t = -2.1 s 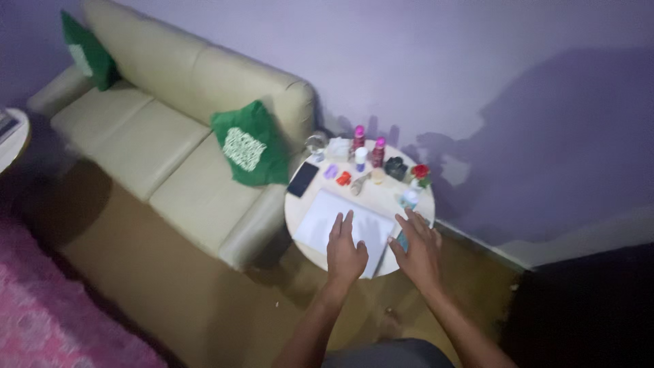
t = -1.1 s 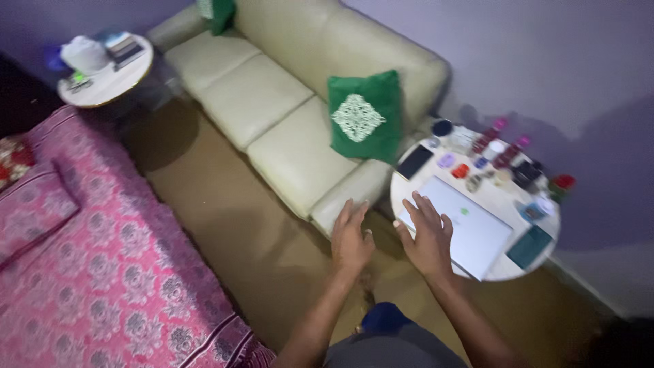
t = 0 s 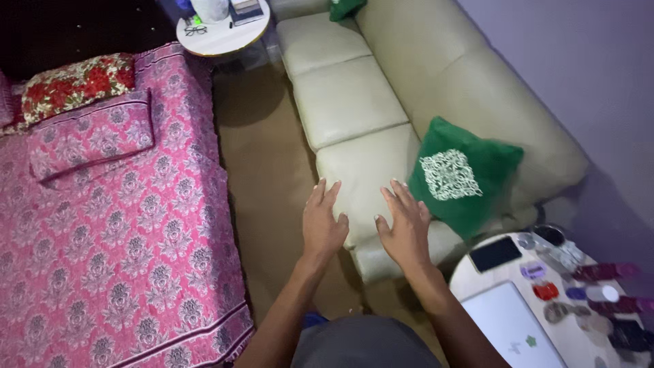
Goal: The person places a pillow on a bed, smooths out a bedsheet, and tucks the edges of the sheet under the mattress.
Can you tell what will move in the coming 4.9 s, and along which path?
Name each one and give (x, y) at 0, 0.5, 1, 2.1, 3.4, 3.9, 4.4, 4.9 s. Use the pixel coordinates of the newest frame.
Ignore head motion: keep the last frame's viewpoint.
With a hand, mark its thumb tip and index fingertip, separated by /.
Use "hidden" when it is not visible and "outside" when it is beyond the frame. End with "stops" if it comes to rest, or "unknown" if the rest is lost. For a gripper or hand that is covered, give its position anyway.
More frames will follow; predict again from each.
left hand: (342, 216)/(337, 183) (288, 174)/(281, 143) (263, 158)/(257, 131) (249, 108)/(238, 85) (199, 60)/(191, 43) (199, 33)/(189, 18) (184, 21)/(168, 1) (167, 10)/outside
right hand: (378, 220)/(384, 189) (316, 180)/(315, 150) (290, 160)/(288, 133) (275, 108)/(266, 84) (220, 58)/(213, 33) (219, 29)/(210, 7) (205, 20)/outside (183, 8)/outside

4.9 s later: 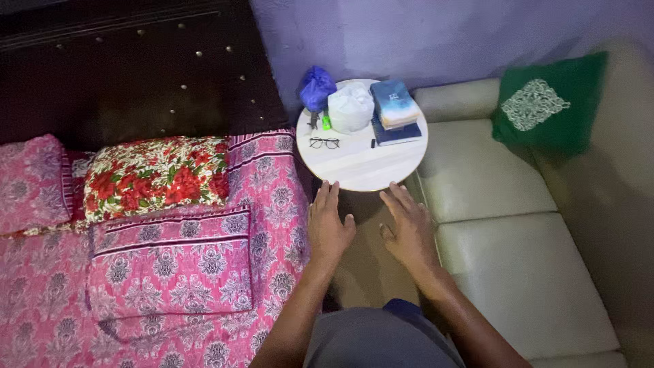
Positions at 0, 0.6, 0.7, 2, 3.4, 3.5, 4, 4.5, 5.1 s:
left hand: (349, 217)/(332, 182) (336, 176)/(316, 147) (335, 168)/(313, 141) (239, 143)/(216, 129) (202, 168)/(171, 185) (204, 171)/(176, 197) (202, 176)/(183, 192) (208, 164)/(193, 188) (170, 185)/(168, 195)
right hand: (382, 229)/(385, 194) (368, 176)/(360, 145) (365, 168)/(356, 137) (245, 135)/(229, 112) (208, 147)/(212, 139) (208, 149)/(215, 143) (204, 154)/(211, 140) (204, 136)/(206, 123) (224, 170)/(203, 152)

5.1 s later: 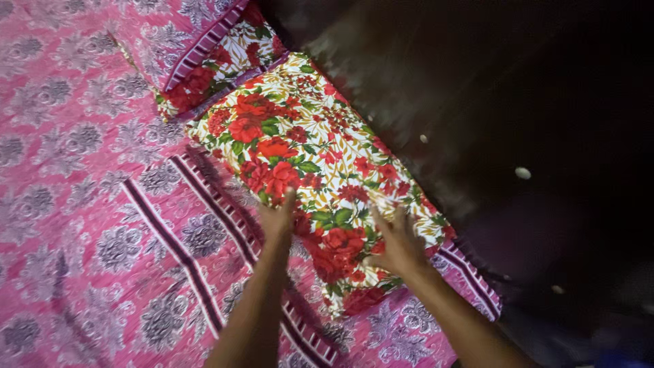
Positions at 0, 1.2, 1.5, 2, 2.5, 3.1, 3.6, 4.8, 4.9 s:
pink patterned bedsheet: (56, 179) (56, 179) (56, 179) (56, 179) (56, 179) (56, 179) (56, 179) (101, 225) (107, 223)
left hand: (290, 192)/(276, 190) (312, 172)/(295, 128) (313, 182)/(294, 132) (309, 202)/(293, 136) (291, 195)/(271, 162) (339, 271)/(300, 256) (369, 336)/(365, 348) outside outside
right hand: (366, 265)/(375, 206) (366, 249)/(368, 199) (375, 236)/(371, 199) (368, 241)/(367, 195) (381, 235)/(369, 200) (358, 257)/(373, 212) (429, 268)/(430, 254) (490, 299)/(491, 314) (492, 302)/(493, 318)

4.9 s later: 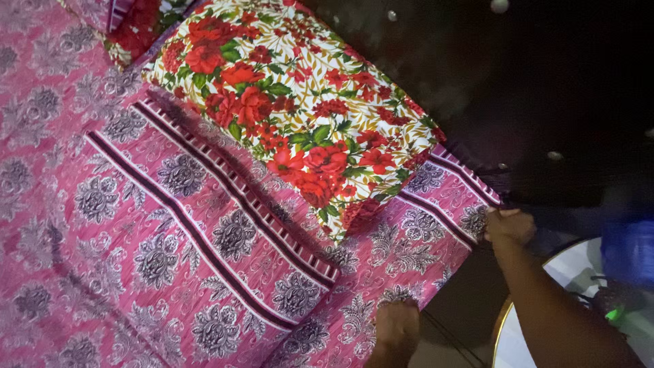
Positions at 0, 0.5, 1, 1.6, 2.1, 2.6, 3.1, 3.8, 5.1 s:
pink patterned bedsheet: (41, 143) (35, 145) (17, 156) outside stops
left hand: (412, 312)/(407, 317) (397, 321)/(392, 325) (396, 316)/(394, 326) (388, 311)/(380, 303) (350, 208)/(349, 206) (353, 229)/(354, 218) (356, 241)/(352, 239) (325, 189)/(301, 145) (258, 222)/(250, 204)
right hand: (491, 206)/(493, 222) (484, 213)/(486, 223) (483, 213)/(493, 224) (453, 212)/(460, 211) (408, 158)/(396, 150) (421, 161)/(414, 158) (427, 146)/(415, 125) (361, 174)/(350, 112) (365, 172)/(359, 134)

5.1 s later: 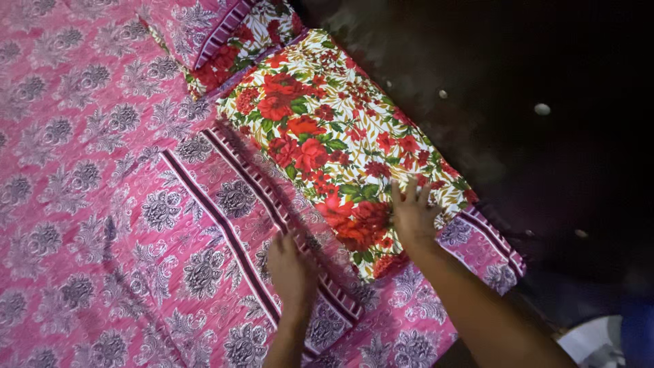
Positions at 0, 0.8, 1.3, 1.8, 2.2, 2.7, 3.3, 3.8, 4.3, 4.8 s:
left hand: (301, 250)/(297, 232) (250, 262)/(219, 261) (274, 238)/(280, 206) (275, 234)/(293, 203) (280, 250)/(297, 195) (281, 248)/(296, 192) (282, 246)/(298, 192) (289, 207)/(297, 195) (284, 225)/(297, 196) (285, 216)/(297, 195)
right hand: (398, 217)/(397, 182) (339, 254)/(338, 235) (355, 213)/(360, 208) (329, 214)/(320, 166) (317, 185)/(312, 162) (317, 188)/(312, 177) (307, 193)/(301, 190) (295, 130)/(292, 103) (272, 98)/(275, 69) (345, 103)/(356, 81)

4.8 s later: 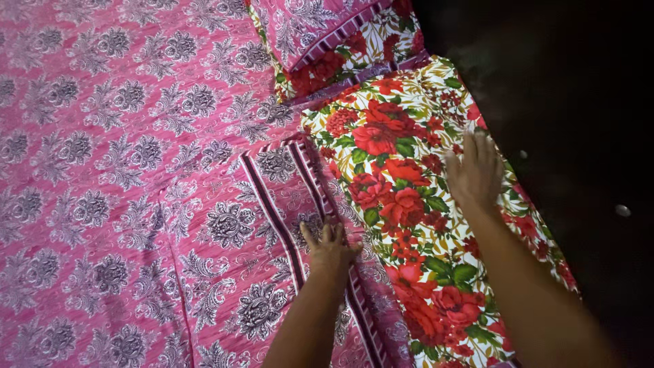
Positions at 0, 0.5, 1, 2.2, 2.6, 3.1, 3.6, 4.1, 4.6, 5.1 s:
pink patterned pillow: (271, 276) (271, 276) (271, 276) (271, 276) (271, 276) (255, 295) (274, 331) (457, 344) (361, 304) (379, 289)
left hand: (344, 265)/(361, 243) (333, 308)/(361, 241) (335, 308)/(363, 242) (331, 307)/(358, 244) (335, 275)/(359, 238) (313, 342)/(297, 314) outside/(242, 358) outside outside/(352, 340) outside/(353, 347)
right hand: (449, 155)/(469, 132) (495, 226)/(528, 215) (389, 213)/(411, 181) (432, 320)/(464, 288) (397, 361)/(409, 343) outside outside outside outside outside

